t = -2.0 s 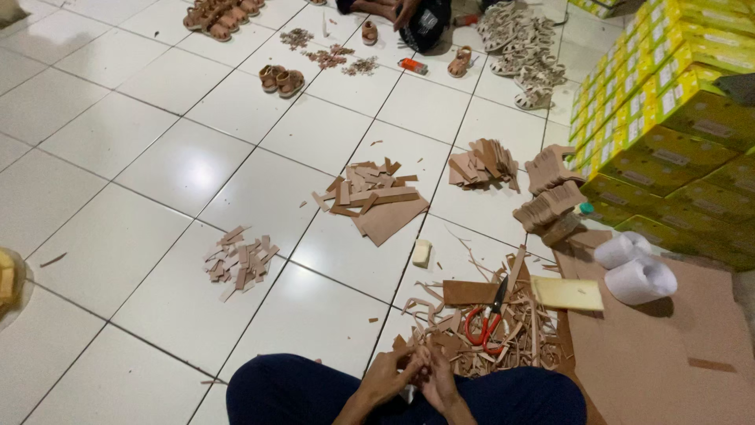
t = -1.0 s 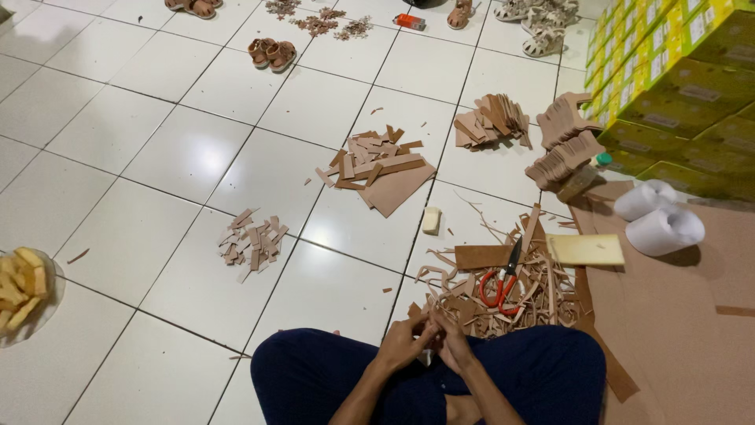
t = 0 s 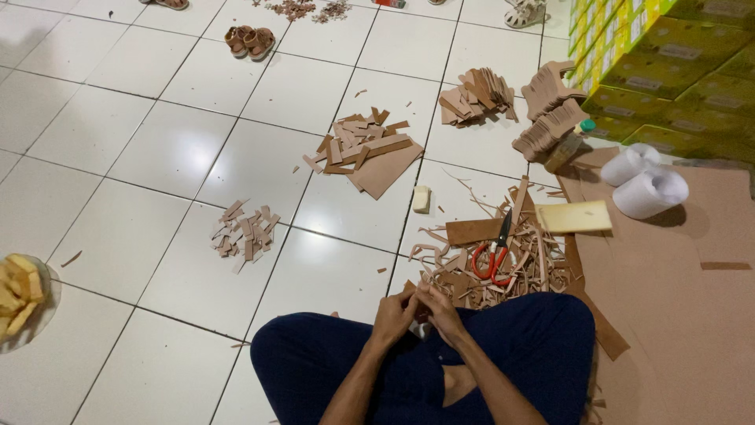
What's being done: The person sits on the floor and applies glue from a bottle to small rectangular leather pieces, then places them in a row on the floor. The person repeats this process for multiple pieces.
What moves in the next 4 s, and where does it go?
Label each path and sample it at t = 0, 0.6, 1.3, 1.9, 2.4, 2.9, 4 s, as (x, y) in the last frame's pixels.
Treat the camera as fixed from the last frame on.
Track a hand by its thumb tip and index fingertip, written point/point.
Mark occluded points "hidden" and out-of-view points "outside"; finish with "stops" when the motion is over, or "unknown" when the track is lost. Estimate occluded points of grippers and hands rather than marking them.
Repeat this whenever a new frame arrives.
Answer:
wide tan leather sheet: (386, 170) (386, 170) (386, 170) (386, 170) (386, 170) (386, 170) (409, 197)
left hand: (417, 295)/(419, 289) (405, 301)/(406, 300) (408, 299)/(411, 295) (417, 298)/(416, 290) (383, 295)/(393, 285) (378, 274)/(381, 272) (374, 271)/(377, 267)
right hand: (420, 290)/(412, 295) (405, 295)/(402, 305) (410, 295)/(404, 301) (419, 294)/(412, 294) (406, 293)/(400, 290) (392, 273)/(388, 273) (383, 232)/(387, 198)

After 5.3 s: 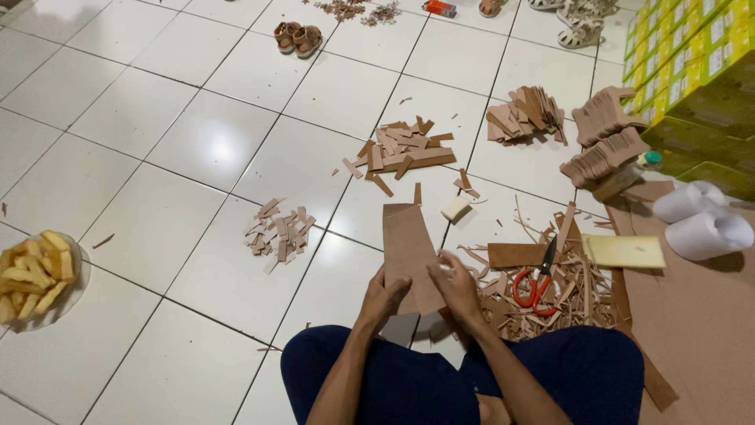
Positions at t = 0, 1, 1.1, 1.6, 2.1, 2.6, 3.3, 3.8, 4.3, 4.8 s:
wide tan leather sheet: (409, 256) (395, 257) (397, 256) (392, 263) (391, 262) (396, 262) (412, 260) (450, 261) (454, 272) (441, 282)
small cream foam block: (455, 208) (569, 240) (579, 248) (634, 287) stops
long brown leather strips: (423, 157) (423, 157) (423, 157) (423, 157) (423, 157) (407, 178) (431, 248) (463, 254) (464, 266) (449, 276)
pile of small pale leather scraps: (280, 233) (280, 233) (280, 233) (280, 233) (280, 233) (280, 233) (280, 233) (279, 228) (279, 231) (289, 261)
left hand: (407, 278)/(408, 266) (401, 281)/(400, 275) (404, 281)/(400, 272) (397, 283)/(391, 272) (397, 280)/(393, 273) (404, 282)/(395, 272) (413, 280)/(408, 280) (312, 225)/(274, 210) (307, 221)/(284, 207) (308, 256)/(253, 246)
right hand: (431, 267)/(447, 248) (557, 236)/(573, 230) (574, 255)/(635, 249) (454, 194)/(464, 167) (412, 174)/(419, 147) (426, 194)/(431, 191) (422, 270)/(432, 248) (459, 263)/(453, 253) (461, 273)/(456, 263) (446, 282)/(441, 270)

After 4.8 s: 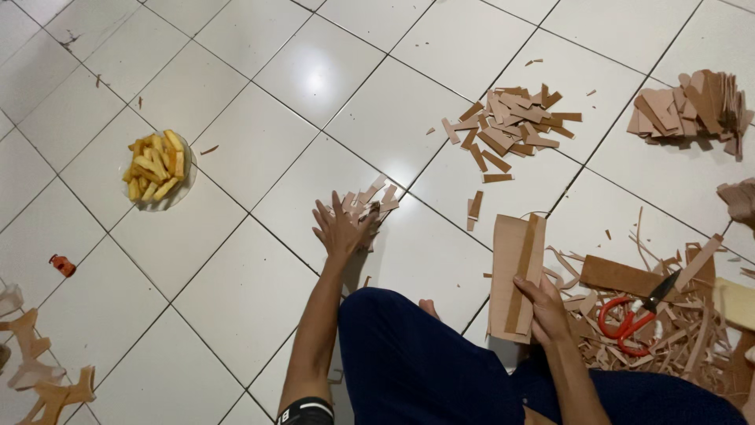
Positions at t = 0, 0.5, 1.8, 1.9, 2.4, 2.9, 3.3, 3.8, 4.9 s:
wide tan leather sheet: (513, 277) (491, 269) (465, 254) (462, 256) (420, 225) (312, 316) stops
long brown leather strips: (525, 274) (503, 267) (475, 253) (472, 253) (433, 219) hidden hidden hidden hidden
pile of small pale leather scraps: (363, 213) (378, 205) (332, 331) stops
left hand: (381, 211)/(332, 186) (408, 206)/(392, 187) (400, 228)/(402, 220) (394, 241)/(396, 240) (351, 252)/(344, 247) (370, 247)/(363, 229) (353, 266)/(346, 256) (400, 223)/(390, 210) (457, 267)/(452, 260)
right hand: (519, 279)/(515, 264) (497, 270)/(494, 258) (476, 259)/(475, 238) (476, 265)/(479, 248) (431, 223)/(427, 205) (388, 285)/(384, 268) (416, 283)/(412, 274) (458, 268)/(455, 256) (450, 229)/(460, 200)

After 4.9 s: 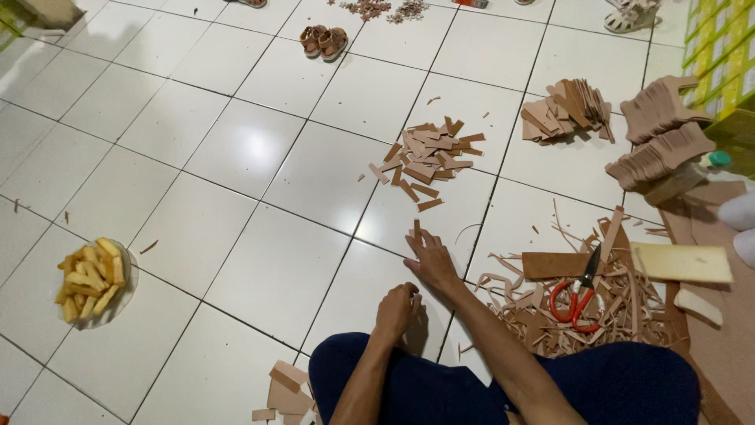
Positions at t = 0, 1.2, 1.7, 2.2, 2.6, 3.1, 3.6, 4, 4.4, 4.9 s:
right hand: (404, 261)/(405, 232) (431, 260)/(442, 235) (476, 259)/(493, 236) (476, 260)/(493, 237) (477, 261)/(494, 238) (466, 270)/(481, 251) stops

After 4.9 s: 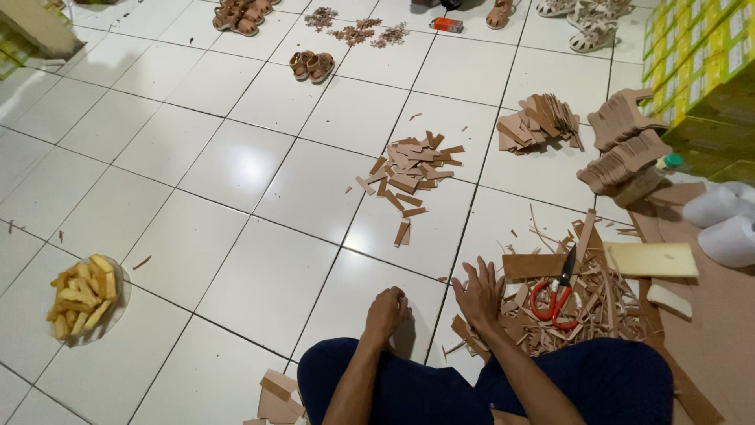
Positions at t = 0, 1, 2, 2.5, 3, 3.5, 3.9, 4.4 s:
pile of rectangular brown leather pieces: (410, 166) (407, 167) (404, 279) (414, 283) (408, 291) (411, 282) stops
left hand: (409, 295)/(404, 292) (393, 196)/(358, 181) (384, 261)/(380, 264) (384, 296)/(368, 276) (372, 321)/(349, 308) (399, 296)/(373, 277) (429, 319)/(419, 289) (438, 353)/(447, 343)
right hand: (452, 277)/(464, 260) (414, 180)/(438, 155) (407, 230)/(419, 221) (441, 183)/(442, 181) (402, 240)/(402, 237) (449, 277)/(443, 254) (473, 317)/(481, 288) (451, 331)/(450, 302)

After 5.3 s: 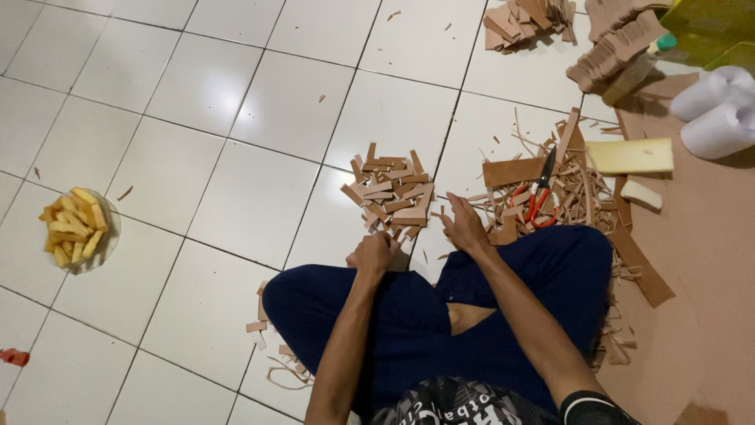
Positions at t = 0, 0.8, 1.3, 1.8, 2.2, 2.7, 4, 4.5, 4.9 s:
pile of rectangular brown leather pieces: (392, 192) (396, 216) (397, 218) (390, 231) (387, 234) (388, 221) stops
glue bottle with green cap: (634, 73) (634, 73) (634, 73) (634, 73) (639, 76) (553, 155) (478, 216) (515, 202) (509, 198)
left hand: (397, 238)/(390, 237) (390, 210)/(375, 185) (394, 192)/(371, 171) (397, 193)/(388, 176) (379, 203)/(367, 184) (396, 211)/(384, 199) (424, 229)/(422, 216) (457, 202)/(458, 203) (469, 203)/(460, 203)
right hand: (438, 212)/(445, 185) (409, 215)/(413, 192) (415, 213)/(429, 186) (550, 104)/(575, 103) (626, 63)/(653, 61) (534, 164)/(548, 149) (480, 215)/(470, 209) (512, 201)/(512, 195) (518, 190)/(500, 191)

